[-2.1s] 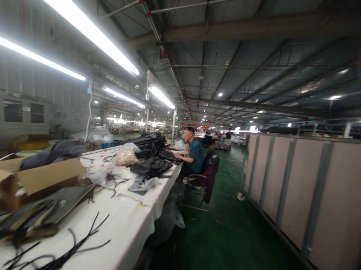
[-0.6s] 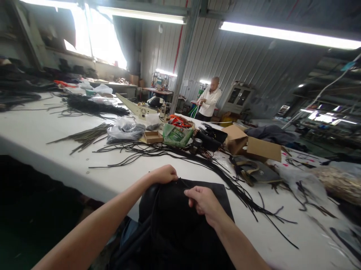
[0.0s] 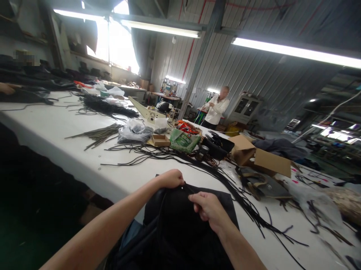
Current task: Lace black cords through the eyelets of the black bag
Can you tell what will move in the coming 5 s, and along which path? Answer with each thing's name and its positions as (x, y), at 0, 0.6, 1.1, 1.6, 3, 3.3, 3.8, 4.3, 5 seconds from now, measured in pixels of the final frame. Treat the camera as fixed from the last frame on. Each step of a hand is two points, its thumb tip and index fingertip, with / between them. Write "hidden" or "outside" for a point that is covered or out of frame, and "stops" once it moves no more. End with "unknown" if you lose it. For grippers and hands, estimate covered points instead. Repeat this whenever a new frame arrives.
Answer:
black bag: (183, 232) (183, 232) (186, 224) (194, 195) (189, 229) (196, 228) stops
black cord: (188, 191) (186, 183) (188, 185) (208, 185) (207, 194) (202, 183) (211, 169) (240, 176) (232, 175)
left hand: (186, 184)/(181, 185) (185, 180)/(183, 182) (182, 186)/(181, 183) (184, 183)/(182, 183) (205, 194)/(203, 193) (200, 169)/(198, 173) (210, 135)/(215, 137) (258, 138)/(263, 130) (256, 138)/(246, 133)
right hand: (190, 197)/(196, 203) (183, 192)/(188, 198) (184, 190)/(186, 197) (217, 186)/(213, 196) (211, 199)/(209, 200) (256, 248)/(232, 223) (246, 241)/(229, 225) (256, 140)/(237, 148) (250, 141)/(224, 151)

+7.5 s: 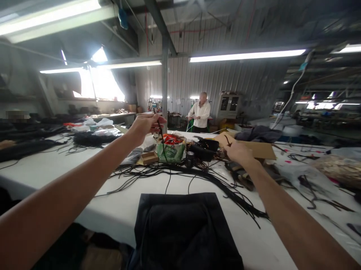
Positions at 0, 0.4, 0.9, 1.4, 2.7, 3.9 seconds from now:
black bag: (183, 234) (183, 234) (183, 234) (172, 233) (172, 263) (169, 269)
black cord: (169, 173) (167, 170) (162, 179) (190, 193) hidden hidden
left hand: (161, 115)/(166, 121) (173, 125)/(174, 133) (166, 134)/(169, 137) (131, 212)/(131, 209) (141, 224)/(139, 214) (146, 232)/(148, 220)
right hand: (214, 137)/(216, 139) (168, 140)/(167, 128) (172, 142)/(172, 144) (162, 191)/(164, 197) (170, 215)/(165, 219) (163, 220)/(157, 221)

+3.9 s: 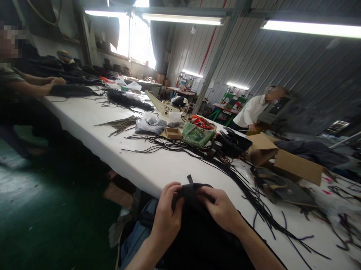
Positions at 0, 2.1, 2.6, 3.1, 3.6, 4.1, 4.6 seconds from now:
black bag: (197, 236) (207, 244) (213, 247) (216, 244) (219, 243) (209, 238) (228, 239)
black cord: hidden hidden (277, 223) (279, 225) (282, 226) (208, 197) (276, 224)
right hand: (198, 196)/(190, 194) (201, 204)/(202, 204) (204, 209)/(201, 205) (206, 208)/(204, 206) (213, 211)/(207, 207) (234, 207)/(228, 210) (284, 230)/(278, 233)

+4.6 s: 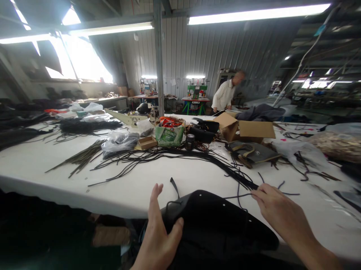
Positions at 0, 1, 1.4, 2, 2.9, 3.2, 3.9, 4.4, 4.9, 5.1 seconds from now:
black bag: (209, 234) hidden hidden (222, 223) (214, 236) (213, 237) (206, 237) (204, 236) stops
black cord: (243, 196) hidden hidden (262, 204) (248, 195) (247, 194) (237, 197) (233, 196) stops

